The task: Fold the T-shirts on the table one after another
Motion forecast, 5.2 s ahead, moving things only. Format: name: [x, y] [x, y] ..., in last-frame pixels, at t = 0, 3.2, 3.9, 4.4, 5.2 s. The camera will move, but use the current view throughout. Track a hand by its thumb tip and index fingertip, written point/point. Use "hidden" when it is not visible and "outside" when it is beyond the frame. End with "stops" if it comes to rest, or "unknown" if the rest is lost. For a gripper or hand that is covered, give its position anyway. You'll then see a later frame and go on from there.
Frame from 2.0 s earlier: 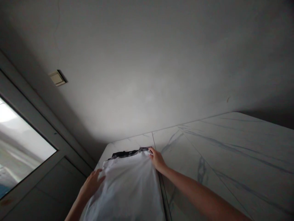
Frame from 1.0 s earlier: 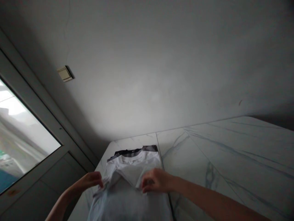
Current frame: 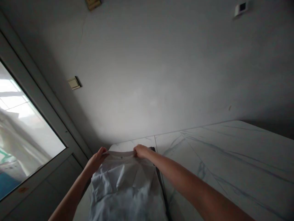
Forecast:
white printed T-shirt: [126, 190] [100, 171] [103, 170] [103, 177] [105, 175]
dark gray T-shirt: [153, 150] [153, 150] [133, 168] [144, 178] [154, 169]
left hand: [107, 153]/[105, 154] [106, 133]/[106, 137] [126, 151]/[127, 148] [111, 170]/[118, 161] [130, 157]/[132, 156]
right hand: [136, 156]/[135, 154] [138, 154]/[137, 152] [143, 157]/[149, 150] [160, 157]/[160, 152] [157, 152]/[157, 144]

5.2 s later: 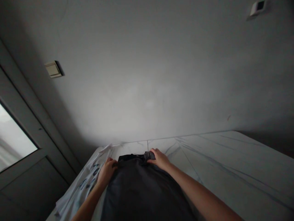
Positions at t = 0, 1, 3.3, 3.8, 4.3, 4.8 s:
dark gray T-shirt: [142, 192] [141, 193] hidden [87, 173] [98, 175] [93, 174]
black T-shirt: [132, 157] [132, 157] [132, 157] [132, 157] [132, 157] [143, 188]
left hand: [116, 166]/[118, 164] [121, 161]/[121, 160] unknown
right hand: [149, 162]/[149, 152] [154, 152]/[149, 150] unknown

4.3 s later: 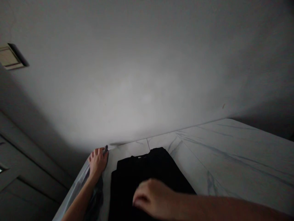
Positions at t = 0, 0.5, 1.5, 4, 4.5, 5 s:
dark gray T-shirt: [94, 190] [88, 194] [88, 194] [88, 194] [88, 194] hidden
black T-shirt: [145, 175] [149, 192] [151, 198] hidden [71, 205] [103, 192]
left hand: [107, 152]/[105, 150] [115, 173]/[117, 171] [114, 170]/[113, 168] unknown
right hand: [140, 211]/[127, 217] [160, 154]/[159, 154] [160, 154]/[157, 156] unknown

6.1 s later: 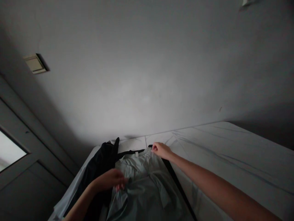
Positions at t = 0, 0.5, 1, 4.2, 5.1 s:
sage green T-shirt: [146, 189] [142, 184] [121, 153] [97, 171] [91, 172]
black T-shirt: [175, 177] [175, 177] [175, 177] [175, 177] [146, 182]
left hand: [127, 182]/[123, 189] [121, 155]/[121, 155] [93, 103]/[85, 101] [107, 147]/[108, 143] [119, 177]/[118, 176]
right hand: [152, 152]/[153, 151] [148, 158]/[148, 153] [149, 79]/[150, 77] unknown

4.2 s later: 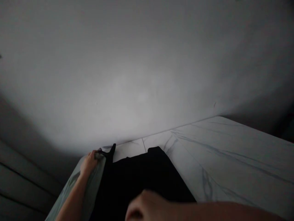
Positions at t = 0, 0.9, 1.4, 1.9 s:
sage green T-shirt: [85, 190] [70, 210] stops
black T-shirt: [140, 181] [147, 194] [144, 192] [139, 190]
left hand: [97, 156]/[98, 151] [115, 200]/[114, 199] [122, 163]/[120, 160] unknown

